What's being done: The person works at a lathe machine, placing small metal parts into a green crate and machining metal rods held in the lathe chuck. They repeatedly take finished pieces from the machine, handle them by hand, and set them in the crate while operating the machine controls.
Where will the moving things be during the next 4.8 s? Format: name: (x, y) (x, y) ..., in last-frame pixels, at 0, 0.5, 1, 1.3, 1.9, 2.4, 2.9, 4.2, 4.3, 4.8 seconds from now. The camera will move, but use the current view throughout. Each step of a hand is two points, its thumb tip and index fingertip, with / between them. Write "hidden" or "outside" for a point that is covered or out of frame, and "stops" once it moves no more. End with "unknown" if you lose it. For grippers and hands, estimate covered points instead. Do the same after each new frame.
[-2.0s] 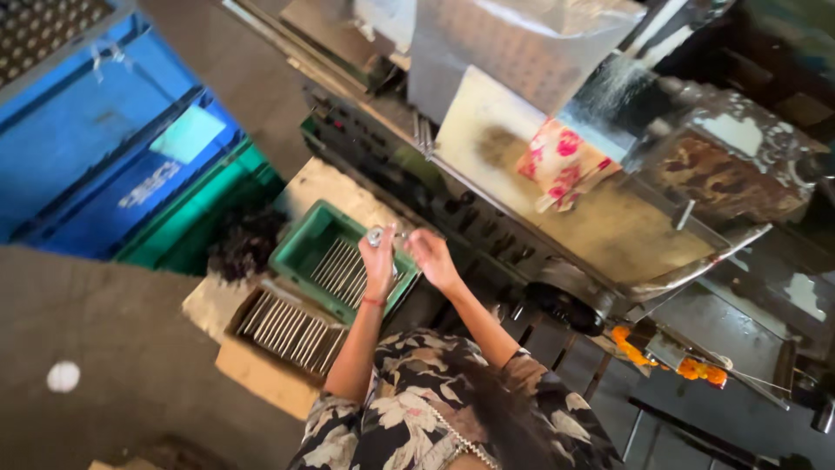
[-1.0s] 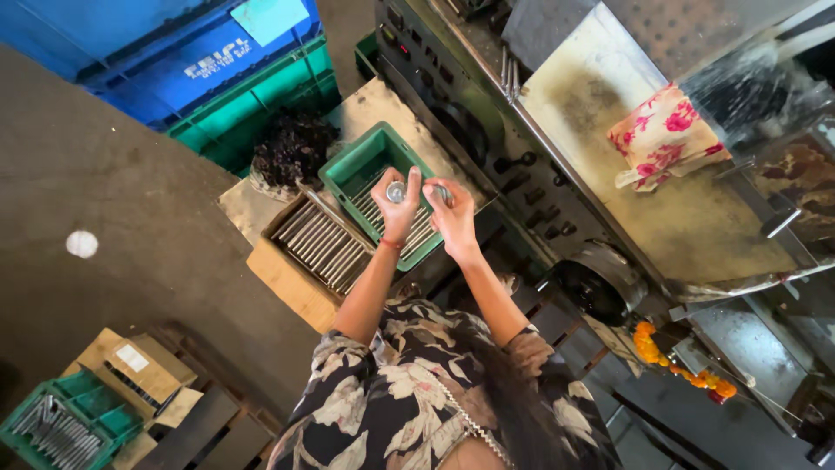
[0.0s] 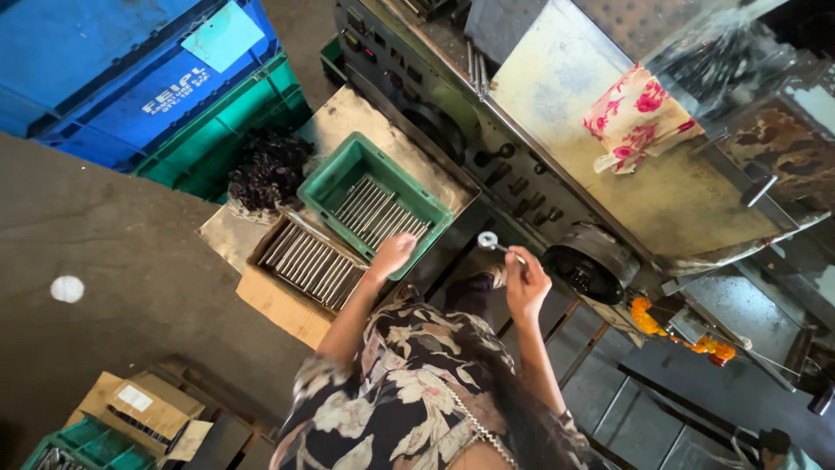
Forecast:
ring-shaped metal drive clamp: (494, 243) (477, 254) (481, 256) (473, 252) (485, 213) (481, 200) (487, 221) (514, 219) (514, 218) (500, 221)
steel rod: hidden hidden hidden hidden (436, 203) (463, 228) (477, 223) (485, 236) (486, 241) (479, 238)
left hand: (422, 234)/(421, 235) (378, 293)/(370, 300) (376, 286)/(365, 297) (368, 272)/(358, 277) (441, 212)/(441, 216) (484, 210)/(486, 189) (497, 235)/(490, 222) (526, 227)/(522, 223) (526, 224)/(523, 218) (516, 229)/(507, 227)
right hand: (509, 256)/(512, 248) (492, 265)/(493, 259) (495, 266)/(496, 260) (486, 263)/(487, 256) (503, 228)/(502, 221) (502, 218)/(502, 208) (510, 226)/(497, 243) (520, 259)/(503, 262) (519, 264)/(504, 265) (517, 254)/(498, 268)

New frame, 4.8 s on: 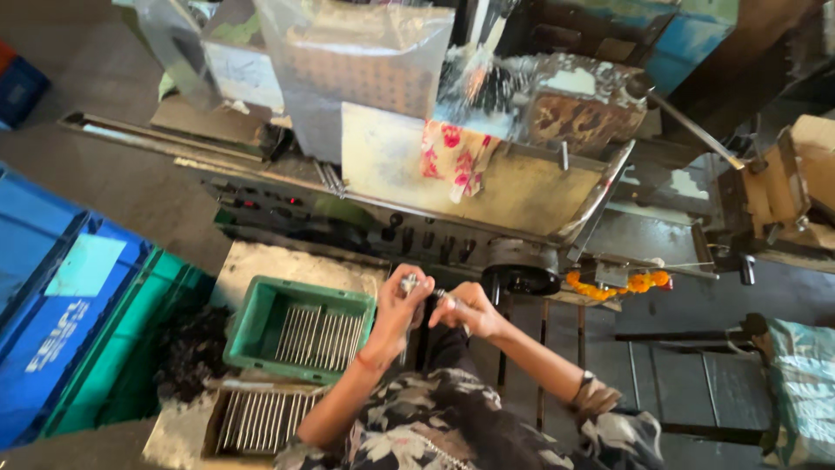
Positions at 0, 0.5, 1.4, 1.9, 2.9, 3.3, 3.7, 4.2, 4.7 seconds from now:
ring-shaped metal drive clamp: (414, 283) (354, 301) (457, 124) (450, 123) (438, 119) (442, 98) (426, 114) (426, 111) (423, 106)
steel rod: (404, 307) (362, 331) (478, 119) (472, 116) (472, 110) (486, 76) (463, 89) (465, 83) (467, 75)
steel rod: hidden hidden hidden hidden (451, 128) (460, 115) (439, 125) (441, 123) (427, 121)
long metal tailstock lever: (695, 128) (695, 128) (684, 153) (675, 161) (679, 157) (681, 155) (680, 151) (679, 152) (681, 133)
left hand: (429, 282)/(422, 285) (359, 294)/(355, 299) (467, 110)/(465, 115) (452, 105)/(449, 109) (455, 103)/(448, 107) (465, 98)/(451, 96) (443, 107)/(427, 108) (443, 103)/(423, 104) (436, 90)/(423, 95)
right hand: (442, 302)/(437, 322) (450, 270)/(452, 276) (717, 183)/(730, 199) (719, 208)/(715, 229) (737, 214)/(732, 231) (744, 213)/(736, 230) (745, 212)/(736, 228) (729, 227)/(723, 243) (725, 275)/(704, 283)

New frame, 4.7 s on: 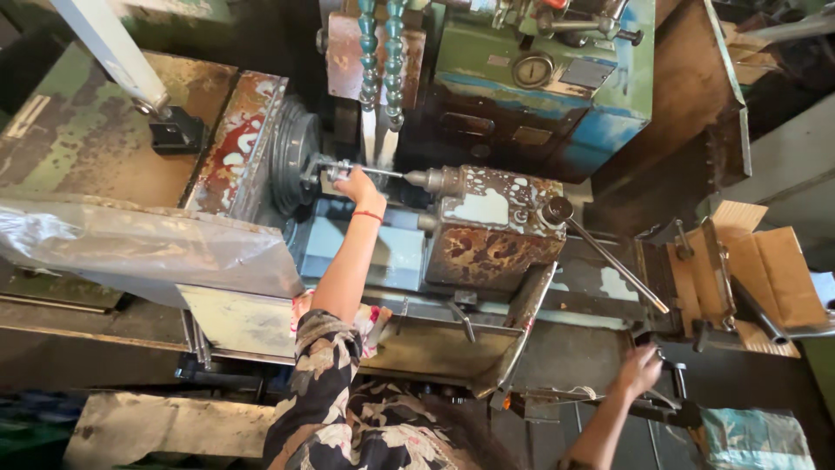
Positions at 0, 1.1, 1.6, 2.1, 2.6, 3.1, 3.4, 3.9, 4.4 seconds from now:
steel rod: (347, 180) (249, 394) (212, 427) (200, 462) (252, 426) (270, 461) hidden hidden hidden
ring-shaped metal drive clamp: (334, 174) (247, 386) (218, 418) (206, 451) (234, 392) (342, 390) (372, 384) (367, 403) (351, 414)
left hand: (354, 148)/(340, 152) (267, 376)/(248, 385) (223, 394)/(224, 421) (209, 421)/(215, 452) (262, 419)/(266, 416) (261, 464)/(269, 454) outside outside outside
right hand: (659, 338)/(640, 344) (357, 362)/(353, 362) (256, 387)/(260, 404) (235, 422)/(232, 426) (264, 385)/(263, 380) (371, 388)/(368, 381) (399, 386)/(397, 378) (393, 402)/(390, 397) (375, 413)/(372, 406)

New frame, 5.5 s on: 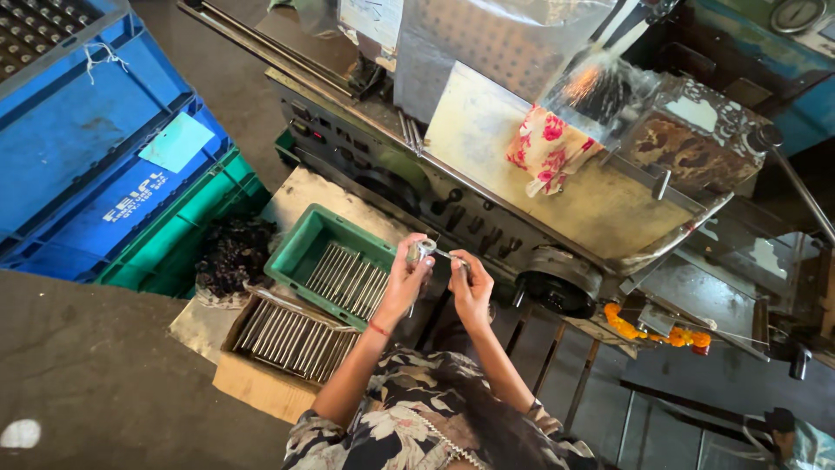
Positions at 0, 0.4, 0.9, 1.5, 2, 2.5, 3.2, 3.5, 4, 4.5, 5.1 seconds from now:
ring-shaped metal drive clamp: (427, 249) (437, 280) (431, 253) (449, 266) (450, 255) (444, 253) (376, 241) (489, 174) hidden hidden hidden
steel rod: (415, 282) (424, 286) (409, 287) (440, 273) (436, 287) (424, 288) (375, 246) (477, 187) (554, 129) (544, 133) (548, 128)
long metal tailstock lever: (805, 196) (805, 196) (805, 196) (805, 196) (805, 196) (805, 196) (805, 196) (793, 203) (774, 224) (769, 231) (771, 231)
left hand: (429, 261)/(424, 240) (441, 293)/(436, 274) (441, 254)/(436, 253) (467, 268)/(459, 263) (464, 260)/(457, 256) (458, 256)/(451, 257) (386, 243)/(375, 238) (505, 187)/(505, 183) (555, 87)/(539, 93) (547, 97)/(540, 98) (552, 99)/(545, 91)
right hand: (454, 263)/(451, 255) (456, 272)/(450, 286) (448, 270)/(457, 265) (476, 285)/(476, 270) (472, 297)/(469, 305) (468, 283)/(455, 302) (600, 260)/(611, 270) (785, 247)/(782, 262) (797, 270)/(784, 291) (808, 286)/(785, 310) (809, 289)/(788, 313)

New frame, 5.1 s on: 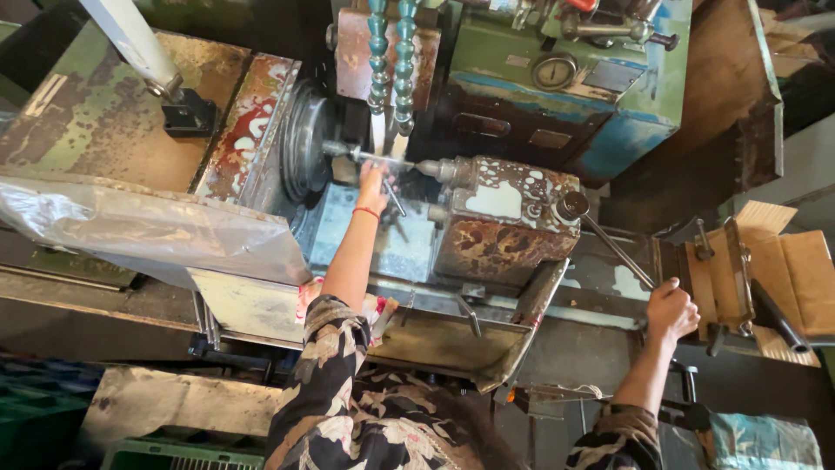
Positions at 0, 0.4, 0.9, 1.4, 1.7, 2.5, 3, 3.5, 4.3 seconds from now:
ring-shaped metal drive clamp: (357, 154) (365, 160) (371, 147) (350, 160) (349, 161) (346, 160) (336, 132) (291, 299) (227, 400)
steel rod: (384, 159) (391, 176) (395, 162) (375, 168) (374, 166) (369, 164) (364, 157) (295, 309) (246, 416)
ring-shaped metal drive clamp: hidden hidden (379, 144) (358, 156) (357, 155) (353, 153) (348, 147) (342, 138) hidden
steel rod: (390, 193) (394, 192) (404, 160) (384, 165) (385, 161) (383, 159) (387, 154) (387, 154) hidden
left hand: (387, 156)/(379, 147) (392, 152)/(388, 154) (404, 148)/(386, 140) (382, 150)/(359, 147) (380, 147)/(356, 144) (373, 146)/(351, 142) (364, 129)/(355, 141) (310, 293)/(313, 303) (235, 383)/(242, 401)
right hand: (676, 271)/(668, 295) (678, 271)/(671, 293) (687, 271)/(682, 287) (689, 268)/(679, 286) (669, 278)/(668, 296) (665, 292)/(661, 310) (570, 392)/(561, 409) (553, 383)/(541, 387) (258, 374)/(262, 388)

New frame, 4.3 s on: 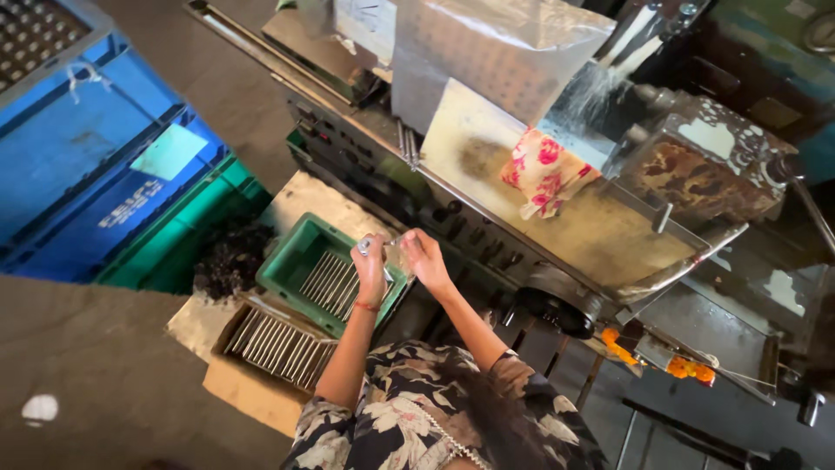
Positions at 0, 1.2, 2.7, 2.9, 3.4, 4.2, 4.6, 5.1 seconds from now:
ring-shaped metal drive clamp: (369, 244) (358, 245) (475, 310) (469, 303) (437, 287) (426, 264) (424, 269) (419, 274)
steel rod: (378, 264) (364, 278) hidden hidden hidden hidden hidden hidden
steel rod: hidden hidden hidden (342, 363) (391, 326) (417, 299) (408, 304) (409, 302)
left hand: (381, 234)/(380, 250) (363, 239)/(372, 256) (357, 365)/(330, 368) (349, 362)/(347, 367) (401, 335)/(394, 333) (428, 275)/(424, 255) (433, 278)/(429, 268) (433, 275)/(428, 268)
right hand: (407, 232)/(401, 246) (377, 238)/(379, 231) (492, 319)/(496, 311) (486, 313)/(490, 305) (454, 296)/(457, 288) (450, 277)/(451, 270) (456, 281)/(453, 275) (457, 281)/(445, 277)

